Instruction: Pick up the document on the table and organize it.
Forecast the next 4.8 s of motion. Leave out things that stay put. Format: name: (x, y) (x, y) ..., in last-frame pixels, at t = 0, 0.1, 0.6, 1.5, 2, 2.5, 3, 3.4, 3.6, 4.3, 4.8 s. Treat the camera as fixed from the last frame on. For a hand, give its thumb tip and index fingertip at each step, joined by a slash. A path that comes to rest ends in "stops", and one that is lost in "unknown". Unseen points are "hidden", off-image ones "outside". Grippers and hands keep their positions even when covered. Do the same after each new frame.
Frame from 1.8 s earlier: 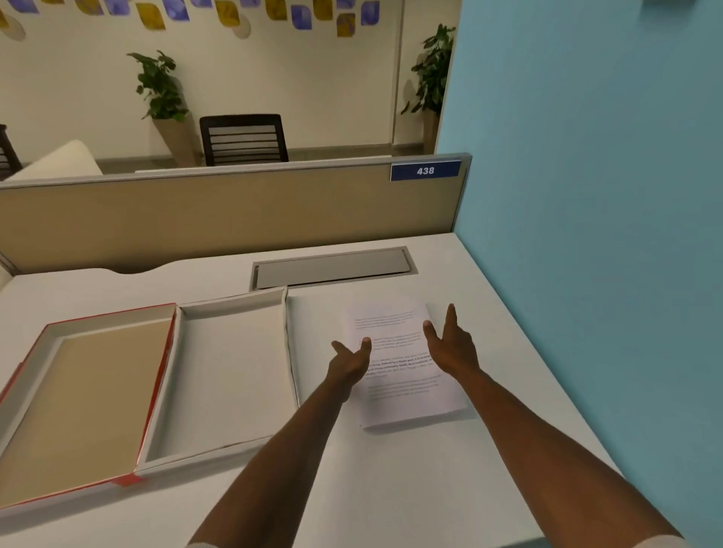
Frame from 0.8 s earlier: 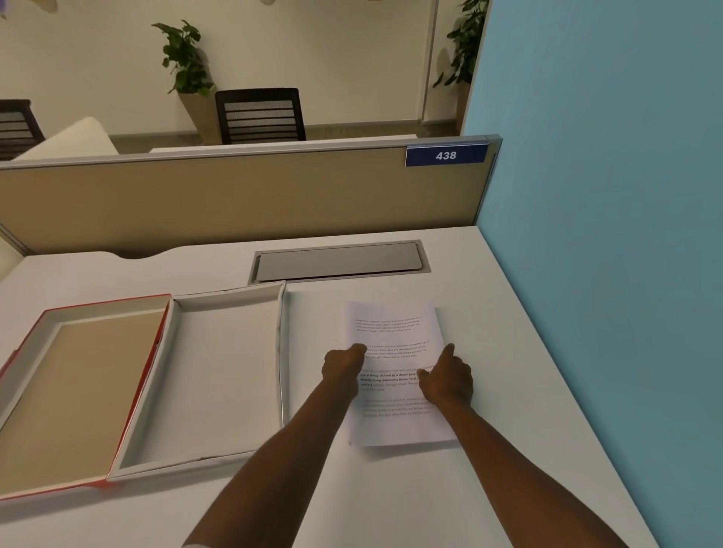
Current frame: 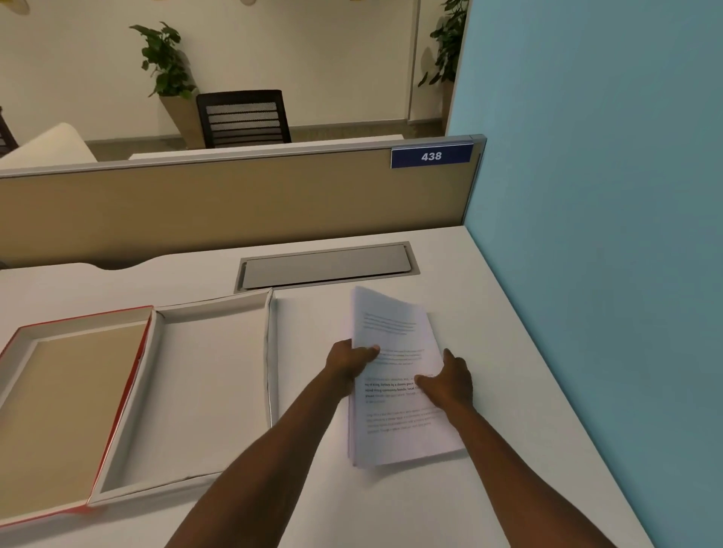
stack of printed white paper: (400, 376) (402, 375) (401, 372) (398, 372) (384, 351) (360, 343) (355, 346) (353, 347) (352, 347) (359, 352) (357, 357)
left hand: (380, 351)/(374, 352) (381, 349)/(379, 348) (376, 347)/(365, 349) (367, 343)/(359, 338) (350, 333)/(349, 324) (318, 349)/(315, 328) (318, 353)/(278, 310) (312, 349)/(295, 317) (311, 345)/(295, 310) (321, 350)/(311, 330) (316, 362)/(301, 334)
right hand: (412, 373)/(445, 353) (416, 354)/(444, 348) (422, 351)/(424, 349) (419, 347)/(426, 349) (416, 328)/(433, 309) (394, 338)/(409, 320) (394, 343)/(406, 316) (391, 340)/(406, 306) (392, 337)/(404, 302) (388, 336)/(397, 318) (394, 351)/(399, 325)

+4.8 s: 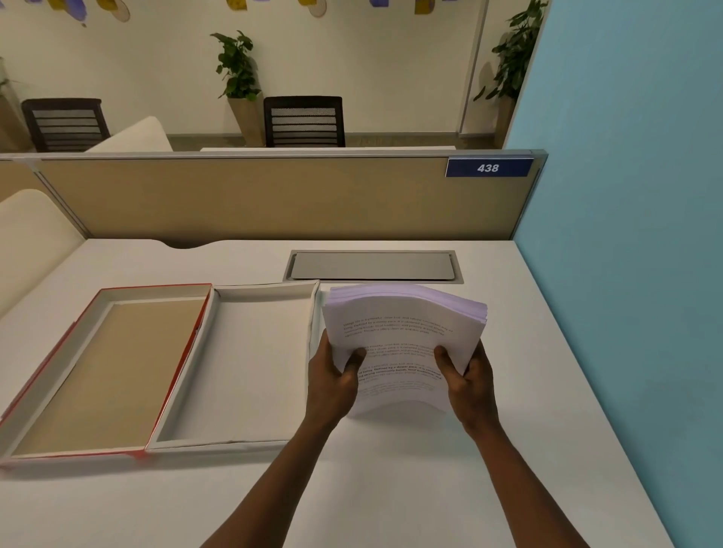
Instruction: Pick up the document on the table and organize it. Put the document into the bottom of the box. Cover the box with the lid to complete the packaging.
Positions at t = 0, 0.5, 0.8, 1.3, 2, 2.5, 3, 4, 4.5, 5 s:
stack of printed white paper: (402, 350) (402, 350) (401, 346) (299, 283) (231, 344) (239, 352) (240, 355) (219, 355) stops
red box lid with gold trim: (120, 368) (120, 368) (120, 368) (120, 368) (120, 368) (120, 368) (120, 368) (120, 368) (121, 367) (101, 356)
left hand: (361, 351)/(350, 322) (359, 349)/(351, 326) (359, 337)/(354, 317) (257, 267)/(251, 252) (215, 315)/(205, 308) (229, 323)/(211, 313) (227, 332)/(208, 314) (62, 370)/(40, 353) (39, 374)/(46, 356) outside/(7, 322)
right hand: (439, 350)/(445, 327) (438, 352)/(449, 331) (438, 340)/(447, 329) (346, 267)/(361, 253) (267, 312)/(283, 310) (271, 322)/(298, 325) (275, 340)/(299, 324) (129, 391)/(153, 358) (153, 394)/(162, 364) (105, 338)/(133, 318)

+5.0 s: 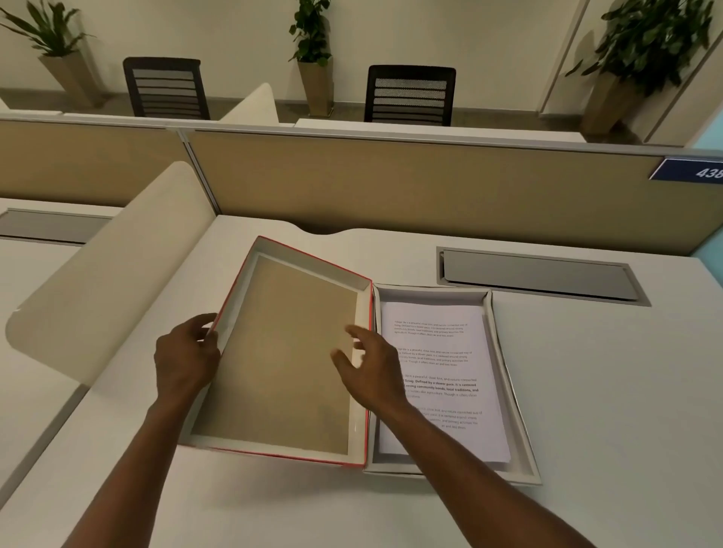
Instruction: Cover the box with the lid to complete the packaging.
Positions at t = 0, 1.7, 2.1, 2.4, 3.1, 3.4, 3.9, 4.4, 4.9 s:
red box lid with gold trim: (289, 357) (371, 304) (426, 337) (446, 351) (448, 368) (448, 372) stops
left hand: (212, 333)/(213, 316) (330, 333)/(354, 353) (348, 348)/(353, 337) (370, 344)/(373, 334) (391, 365)/(376, 347) (389, 370)/(375, 351) (390, 373)/(372, 352) stops
right hand: (332, 351)/(346, 327) (406, 253)/(417, 232) (517, 307)/(508, 298) (518, 336)/(518, 323) (510, 366)/(514, 350) (510, 373)/(515, 356) (506, 379)/(517, 354) (504, 393)/(516, 366) (502, 395)/(513, 368)

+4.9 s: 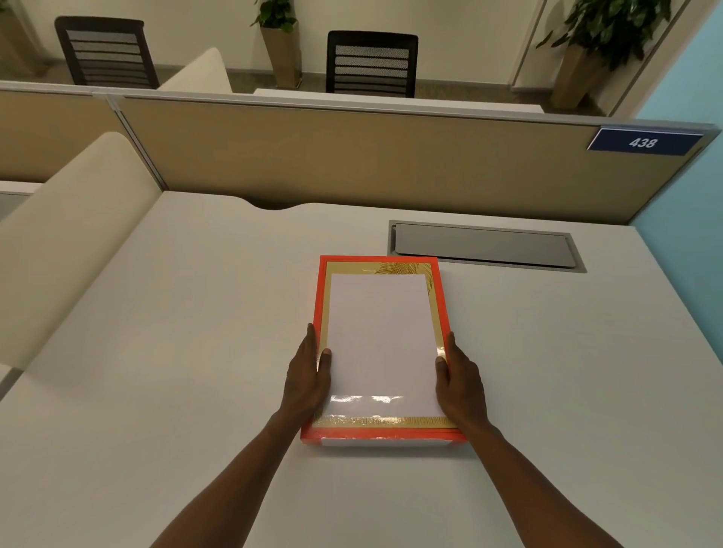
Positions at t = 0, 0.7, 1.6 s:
red box lid with gold trim: (382, 345) (381, 346) (388, 373)
left hand: (329, 348)/(309, 323) (330, 347)/(312, 323) (368, 303)/(332, 250)
right hand: (437, 359)/(450, 334) (436, 362)/(450, 337) (444, 313)/(476, 260)

